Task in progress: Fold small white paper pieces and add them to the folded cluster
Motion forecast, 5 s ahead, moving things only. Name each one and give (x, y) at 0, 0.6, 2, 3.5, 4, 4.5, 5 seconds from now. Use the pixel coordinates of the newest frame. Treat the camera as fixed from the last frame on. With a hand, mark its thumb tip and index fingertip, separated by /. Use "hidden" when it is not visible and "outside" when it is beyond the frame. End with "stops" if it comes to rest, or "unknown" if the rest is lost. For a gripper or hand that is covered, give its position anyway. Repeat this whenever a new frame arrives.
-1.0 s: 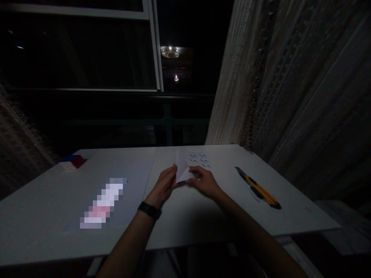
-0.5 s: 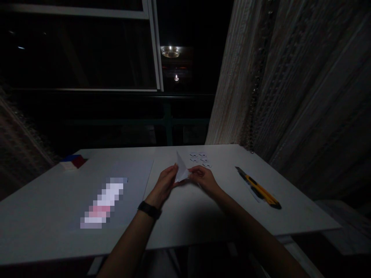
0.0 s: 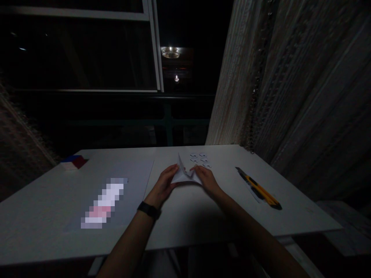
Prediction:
white folded paper piece: (184, 174) (188, 173) (187, 175) (191, 170) (179, 172) (189, 182) (188, 188)
left hand: (178, 168)/(180, 165) (178, 179)/(181, 167) (183, 177)/(184, 170) (173, 164)/(174, 165) (174, 166)/(169, 166) (187, 173)/(181, 162) (184, 171)/(181, 164)
right hand: (195, 168)/(191, 172) (201, 164)/(198, 171) (197, 170)/(195, 171) (199, 174)/(193, 165) (188, 191)/(183, 173) (192, 173)/(190, 175) (188, 172)/(187, 177)

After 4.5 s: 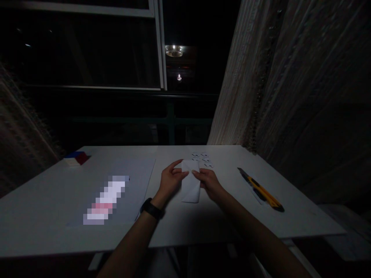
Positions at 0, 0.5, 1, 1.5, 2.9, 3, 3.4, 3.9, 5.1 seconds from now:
white folded paper piece: (191, 181) (189, 187) (189, 189) (190, 190) (193, 190) stops
left hand: (189, 172)/(183, 160) (186, 170)/(183, 163) (185, 169)/(183, 165) (187, 171)/(184, 167) stops

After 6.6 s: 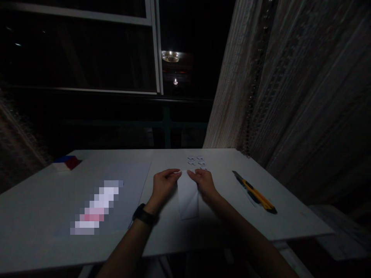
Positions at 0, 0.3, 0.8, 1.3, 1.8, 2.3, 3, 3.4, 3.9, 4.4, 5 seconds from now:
white folded paper piece: (188, 194) (188, 194) (189, 181) (189, 176) (188, 175) (187, 175) (185, 176) (187, 176) (187, 176) (186, 176) (183, 175)
right hand: (189, 172)/(195, 180) (190, 171)/(191, 179) (192, 169)/(193, 176) (194, 167)/(191, 169) (193, 166)/(190, 167) (192, 165)/(189, 168) (196, 165)/(194, 168) (196, 165)/(195, 168) (197, 165)/(198, 167) (193, 168)/(195, 172) (187, 172)/(188, 177)

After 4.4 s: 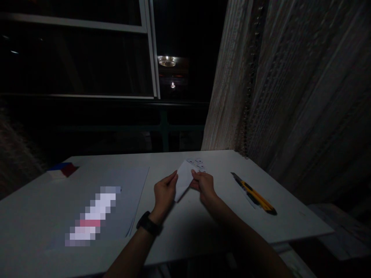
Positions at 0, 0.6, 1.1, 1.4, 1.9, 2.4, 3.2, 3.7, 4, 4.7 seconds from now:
white folded paper piece: (184, 180) (182, 178) (182, 178) (181, 177) (179, 176) (179, 176) (177, 176) (177, 177) stops
left hand: (177, 176)/(177, 172) (175, 176)/(174, 171) (174, 175)/(173, 171) (174, 175)/(172, 170) (172, 174)/(170, 169) (172, 174)/(170, 169) (170, 174)/(169, 169) stops
right hand: (191, 171)/(194, 175) (185, 176)/(187, 181) (182, 178)/(185, 185) (181, 179)/(183, 185) (180, 180)/(181, 186) (181, 179)/(182, 183) (179, 182)/(179, 187) (177, 183)/(178, 189) (176, 184)/(177, 190) (175, 187)/(176, 197)

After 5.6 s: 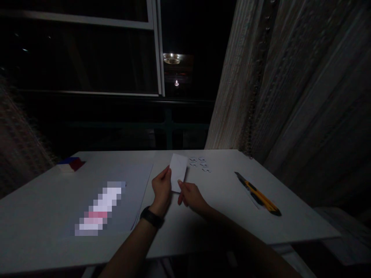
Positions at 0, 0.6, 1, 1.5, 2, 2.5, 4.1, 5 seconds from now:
white folded paper piece: (178, 173) (179, 173) (184, 176) (185, 179) (186, 181) (186, 181) (181, 187) (188, 206)
left hand: (171, 170)/(169, 166) (173, 170)/(171, 166) (177, 172)/(175, 168) (179, 174)/(178, 170) (180, 176)/(180, 172) (180, 176)/(180, 172) (179, 173)/(177, 173) unknown
right hand: (179, 182)/(179, 198) (181, 178)/(183, 189) (183, 178)/(188, 187) (187, 177)/(191, 181) (191, 173)/(197, 179) (194, 171)/(200, 177) (185, 180)/(190, 186) (199, 203)/(201, 203)

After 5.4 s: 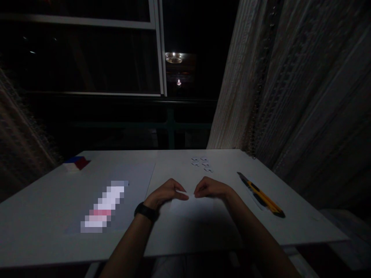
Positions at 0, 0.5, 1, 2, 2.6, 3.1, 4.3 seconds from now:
white folded paper piece: (192, 206) (193, 207) (186, 190) (204, 184) (191, 198) (186, 180) (190, 176)
left hand: (188, 198)/(188, 197) (191, 195)/(190, 198) (184, 180)/(184, 184) (187, 183)/(187, 186) (193, 189)/(189, 191) (183, 175)/(184, 177) (185, 177)/(187, 179)
right hand: (197, 198)/(195, 198) (197, 196)/(195, 197) (207, 174)/(203, 172) (209, 169)/(209, 171) (193, 181)/(195, 183) (202, 167)/(199, 168) (192, 186)/(189, 181)

